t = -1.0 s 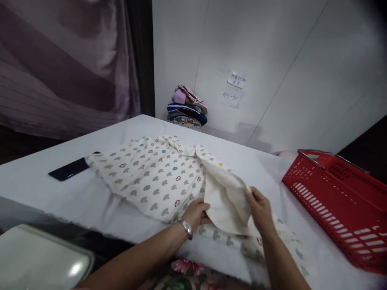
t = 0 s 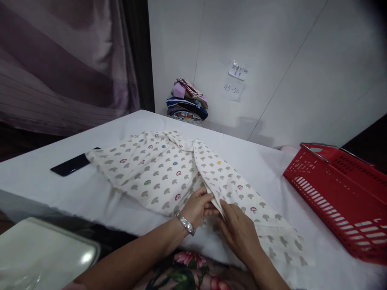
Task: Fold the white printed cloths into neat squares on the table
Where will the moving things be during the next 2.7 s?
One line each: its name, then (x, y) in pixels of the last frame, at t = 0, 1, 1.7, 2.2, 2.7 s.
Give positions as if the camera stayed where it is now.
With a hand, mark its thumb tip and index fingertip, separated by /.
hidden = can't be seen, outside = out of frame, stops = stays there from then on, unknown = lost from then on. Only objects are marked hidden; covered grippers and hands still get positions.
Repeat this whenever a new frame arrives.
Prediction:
white mushroom-print cloth: (187, 179) (201, 190) (199, 190) (214, 188) (208, 198)
left hand: (218, 194)/(214, 195) (202, 170)/(207, 170) (200, 159)/(203, 160) (209, 135)/(208, 135) (194, 154)/(192, 155)
right hand: (222, 220)/(218, 202) (306, 207)/(301, 196) (305, 233)/(299, 219) unknown

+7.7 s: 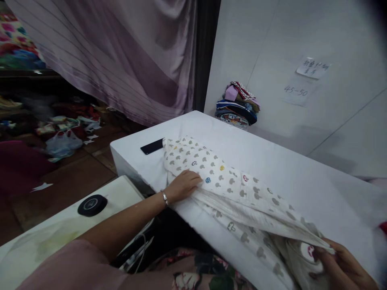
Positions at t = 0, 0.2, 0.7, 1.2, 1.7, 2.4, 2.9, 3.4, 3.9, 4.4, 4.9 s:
left hand: (195, 185)/(203, 181) (205, 186)/(212, 186) (198, 197)/(203, 198) (202, 199)/(207, 196) (204, 179)/(208, 181) (191, 178)/(192, 178) (204, 186)/(196, 191) (209, 187)/(210, 182) (239, 209)/(240, 204) (240, 200)/(239, 198) (239, 175)/(237, 175)

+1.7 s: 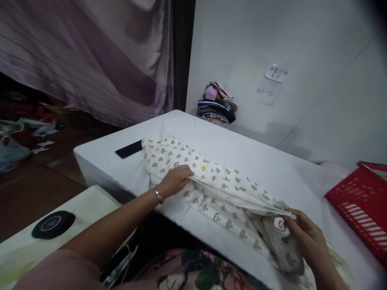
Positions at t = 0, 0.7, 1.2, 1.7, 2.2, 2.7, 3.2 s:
left hand: (188, 178)/(193, 179) (175, 177)/(176, 177) (188, 184)/(181, 190) (194, 184)/(195, 180) (223, 201)/(224, 197) (223, 193)/(223, 191) (221, 169)/(219, 170)
right hand: (285, 217)/(284, 212) (279, 203)/(276, 202) (273, 200)/(271, 202) (265, 200)/(264, 203) (265, 200)/(264, 203) (266, 201)/(264, 203) (297, 203)/(291, 197)

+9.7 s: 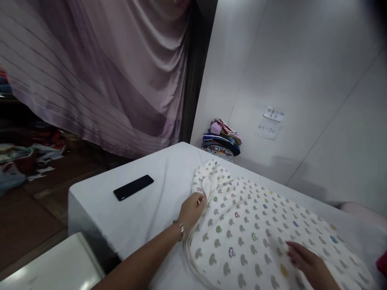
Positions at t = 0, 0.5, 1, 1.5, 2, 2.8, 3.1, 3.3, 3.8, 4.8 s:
white mushroom-print cloth: (260, 234) (255, 217) (240, 206) (231, 200) (229, 198) (233, 212) (232, 212) (231, 211) (230, 211) (237, 215)
left hand: (204, 201)/(205, 203) (206, 184)/(206, 185) (191, 175)/(193, 174) (179, 173)/(182, 171) (176, 170)/(177, 172) (166, 174)/(168, 176) (163, 176)/(165, 177) (162, 176)/(165, 177) (160, 176)/(163, 178) (205, 234)/(207, 235)

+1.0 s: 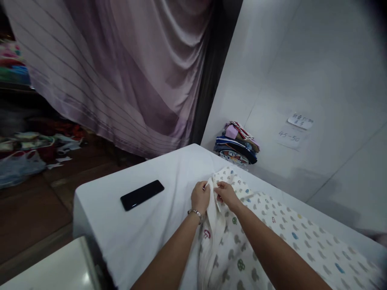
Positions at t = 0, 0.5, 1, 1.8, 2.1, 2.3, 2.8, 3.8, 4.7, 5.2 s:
white mushroom-print cloth: (272, 238) (261, 229) (259, 227) (264, 245) (262, 245) (261, 243) (260, 244) (268, 251) (254, 237) (217, 203)
left hand: (208, 186)/(210, 185) (194, 183)/(197, 180) (191, 179)/(192, 181) (179, 181)/(181, 183) (175, 183)/(177, 184) (174, 183)/(177, 184) (172, 183)/(175, 184) (229, 276)/(231, 277) unknown
right hand: (215, 189)/(214, 188) (198, 185)/(198, 183) (190, 191)/(185, 184) (194, 245)/(190, 244) (186, 252)/(184, 250) (186, 246)/(184, 246) (178, 237)/(180, 235) (233, 182)/(234, 185) (229, 177)/(229, 177) unknown

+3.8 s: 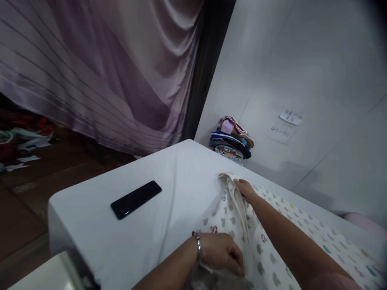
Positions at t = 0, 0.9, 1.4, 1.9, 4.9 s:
white mushroom-print cloth: (275, 246) (255, 231) (224, 203) (196, 202) (242, 222)
right hand: (234, 179)/(234, 181) (227, 173)/(227, 173) unknown

